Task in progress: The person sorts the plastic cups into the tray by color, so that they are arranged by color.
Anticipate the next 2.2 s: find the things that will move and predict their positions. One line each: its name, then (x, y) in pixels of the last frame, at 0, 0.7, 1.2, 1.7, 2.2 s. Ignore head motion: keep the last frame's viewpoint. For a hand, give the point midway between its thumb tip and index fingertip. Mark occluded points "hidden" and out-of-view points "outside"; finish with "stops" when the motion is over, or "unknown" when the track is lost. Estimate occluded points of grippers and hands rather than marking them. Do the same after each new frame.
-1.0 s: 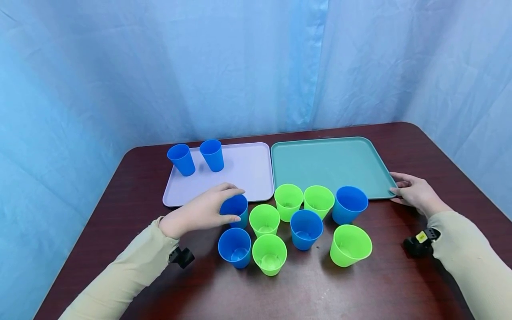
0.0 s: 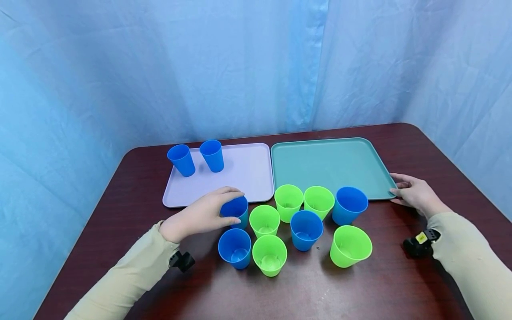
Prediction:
blue plastic cup: (236, 211) (237, 212) (237, 206) (238, 196) hidden
left hand: (247, 206) (248, 207) (246, 200) (246, 191) unknown

